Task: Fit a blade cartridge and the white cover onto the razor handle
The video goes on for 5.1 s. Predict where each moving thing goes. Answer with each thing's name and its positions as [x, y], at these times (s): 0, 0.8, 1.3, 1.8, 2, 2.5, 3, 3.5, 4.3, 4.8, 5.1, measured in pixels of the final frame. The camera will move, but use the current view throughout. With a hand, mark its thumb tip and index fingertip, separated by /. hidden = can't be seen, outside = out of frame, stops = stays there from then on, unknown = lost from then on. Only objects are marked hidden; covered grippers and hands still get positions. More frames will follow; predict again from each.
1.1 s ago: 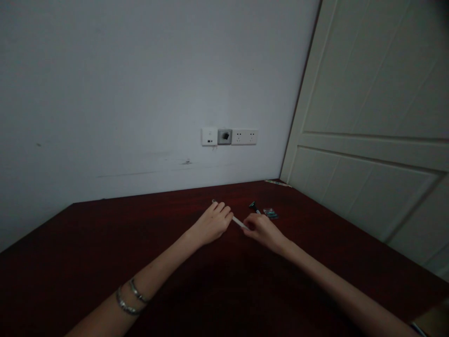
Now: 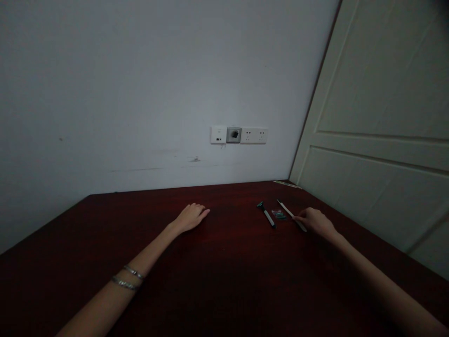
grey and black razor handle: [268, 216] [268, 216] [268, 216] [268, 216] [268, 216] [268, 216] [268, 216] [269, 218] [246, 209] [216, 211] [212, 214]
black and teal blade cartridge: [260, 204] [260, 204] [260, 204] [260, 204] [260, 204] [260, 204] [260, 204] [259, 205] [245, 192] [217, 188] [214, 191]
left hand: [209, 211]/[206, 212] [183, 220]/[180, 214] [180, 220]/[179, 213] [180, 220]/[179, 213] [180, 220]/[179, 214] [180, 220]/[179, 214] [178, 220]/[179, 214] [178, 220]/[178, 214] [183, 217]/[186, 209] [219, 217]/[210, 223] [215, 218]/[210, 225]
right hand: [294, 217]/[298, 221] [231, 213]/[228, 213] [233, 215]/[230, 212] [234, 216]/[230, 211] [234, 216]/[231, 212] [234, 217]/[230, 212] [259, 200]/[260, 201] [265, 213]/[268, 214] [243, 202]/[249, 212] [212, 203]/[217, 214] [209, 206]/[214, 216]

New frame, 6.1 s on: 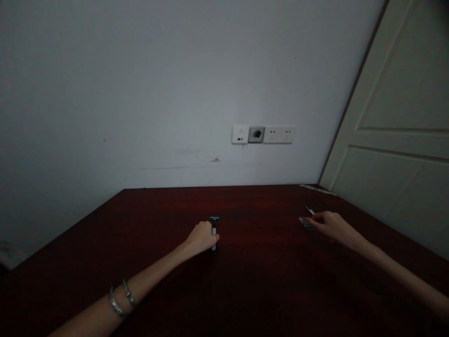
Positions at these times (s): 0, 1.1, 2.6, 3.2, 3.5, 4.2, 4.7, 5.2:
long white cleaning brush: [312, 213] [325, 226] [236, 239] [238, 243] stops
clear pack of blade cartridges: [306, 223] [306, 223] [306, 223] [306, 223] [306, 223] [309, 222] [308, 223] [287, 217]
left hand: [216, 236]/[212, 240] [222, 229]/[213, 235] [216, 223]/[212, 232] [221, 221]/[218, 226] [264, 225]/[259, 219] [315, 234]/[299, 216] [313, 230]/[297, 216] [287, 229]/[278, 212]
right hand: [306, 219]/[310, 228] [325, 232]/[336, 239] [237, 246]/[243, 246] [259, 219]/[268, 227] [318, 207]/[320, 214] [333, 216]/[332, 224] [329, 217]/[330, 223] [305, 210]/[299, 206]

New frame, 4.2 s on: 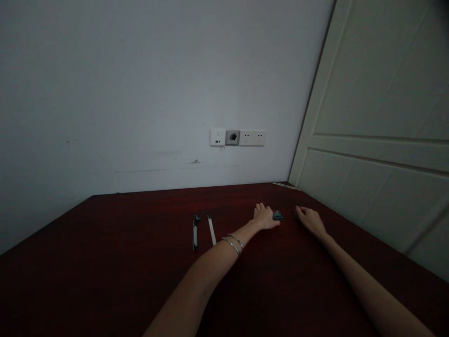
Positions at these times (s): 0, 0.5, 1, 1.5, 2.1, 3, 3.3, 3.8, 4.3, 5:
clear pack of blade cartridges: [277, 215] [276, 216] [256, 212] [220, 222] [223, 225] stops
left hand: [282, 225]/[269, 211] [280, 222]/[268, 211] [257, 222]/[250, 208] [219, 235]/[216, 218] [196, 229]/[195, 220] [183, 223]/[183, 225] [182, 217]/[181, 221] [180, 219]/[180, 215] [180, 219]/[180, 215] [193, 226]/[186, 232]
right hand: [296, 208]/[296, 216] [293, 209]/[294, 215] [271, 204]/[268, 201] [233, 238]/[227, 210] [228, 234]/[226, 222] [229, 239]/[224, 224] [229, 232]/[225, 218] [231, 231]/[228, 217] [230, 238]/[225, 222] [234, 221]/[230, 206]

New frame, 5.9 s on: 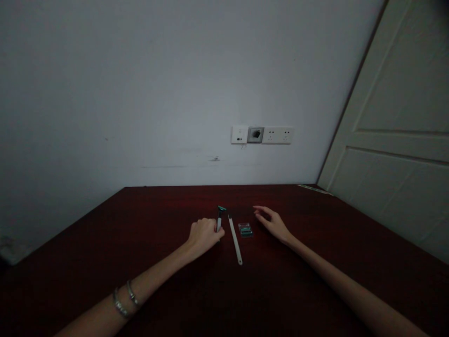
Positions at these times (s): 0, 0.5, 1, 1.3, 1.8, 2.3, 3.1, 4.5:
grey and black razor handle: [219, 225] [230, 222] [235, 220] [240, 223] [238, 227] [237, 232] [238, 229] [233, 204]
black and teal blade cartridge: [222, 208] [234, 203] [236, 202] [238, 203] [231, 210] [229, 216] [214, 216] [220, 231]
left hand: [220, 229]/[215, 234] [231, 228]/[226, 233] [231, 212]/[224, 222] [217, 188]/[221, 198] [222, 196]/[237, 202] [224, 200]/[241, 205] [216, 200]/[227, 208] [239, 214]/[238, 205]
right hand: [256, 215]/[252, 208] [233, 214]/[227, 214] [235, 211]/[233, 213] [237, 213]/[239, 217] [235, 217]/[237, 229] [234, 219]/[234, 236] [235, 215]/[234, 233] [232, 201]/[231, 198]

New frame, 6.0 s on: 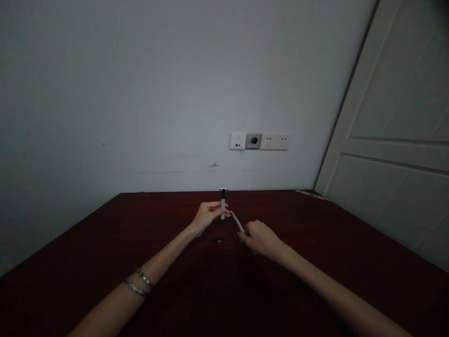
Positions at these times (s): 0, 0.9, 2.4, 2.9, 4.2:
long white cleaning brush: [241, 229] [249, 201] [250, 200] [251, 201] [242, 198]
right hand: [243, 232]/[246, 238] [263, 209]/[248, 201] [262, 207]/[250, 200] [263, 208]/[251, 200] [261, 204]/[247, 196]

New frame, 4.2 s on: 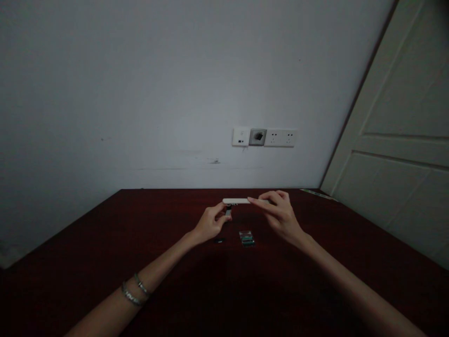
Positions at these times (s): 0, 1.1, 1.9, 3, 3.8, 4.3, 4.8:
long white cleaning brush: [247, 200] [254, 200] [259, 197] [255, 201] [255, 200] [257, 199] [252, 202]
left hand: [229, 216]/[232, 214] [227, 215]/[230, 214] [236, 219]/[232, 218] [238, 225]/[234, 221] stops

